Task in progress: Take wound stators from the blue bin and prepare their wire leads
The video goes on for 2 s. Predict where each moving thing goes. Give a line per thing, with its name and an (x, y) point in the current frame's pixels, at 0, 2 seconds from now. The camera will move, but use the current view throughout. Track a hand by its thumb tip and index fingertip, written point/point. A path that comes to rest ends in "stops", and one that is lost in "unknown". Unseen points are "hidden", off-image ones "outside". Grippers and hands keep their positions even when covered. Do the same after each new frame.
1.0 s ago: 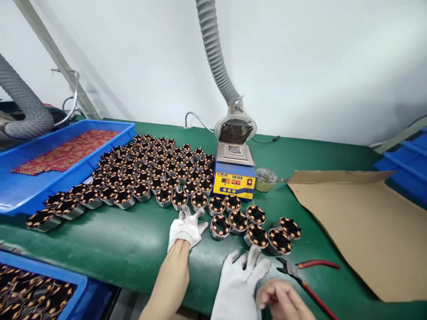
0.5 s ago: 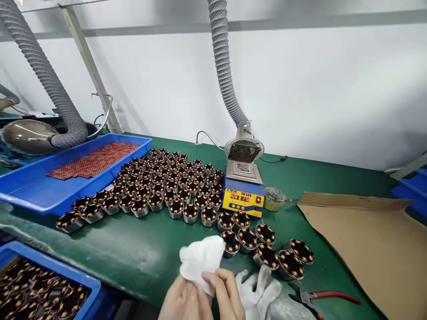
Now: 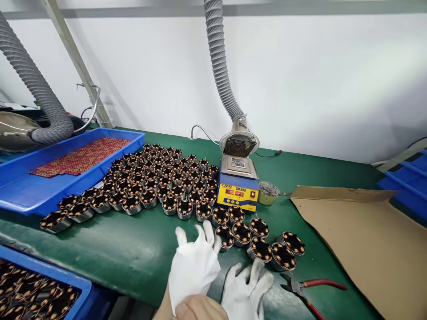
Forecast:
right hand: (235, 286)/(229, 262) (292, 239)/(272, 222)

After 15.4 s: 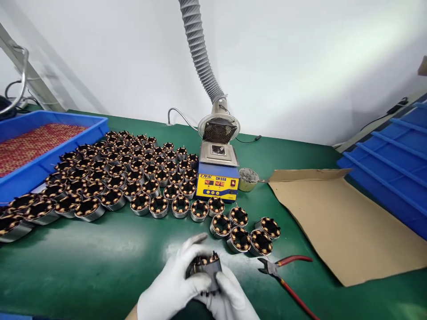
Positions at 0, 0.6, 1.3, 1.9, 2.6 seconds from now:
copper-wound stator: (208, 271) (213, 274) (218, 279) (205, 276) (199, 272)
left hand: (206, 291)/(214, 261) (205, 296)/(213, 245) (207, 275)/(211, 260) (190, 236)/(191, 225) (200, 247)/(198, 244)
right hand: (218, 274)/(201, 257) (223, 263)/(208, 259) (227, 264)/(205, 266) (194, 291)/(205, 255) (183, 284)/(197, 269)

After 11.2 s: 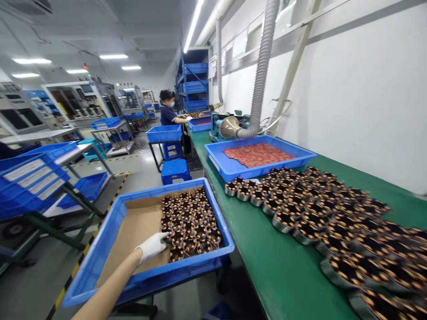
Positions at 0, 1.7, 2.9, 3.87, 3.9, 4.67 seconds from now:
copper-wound stator: (171, 238) hidden hidden outside outside outside

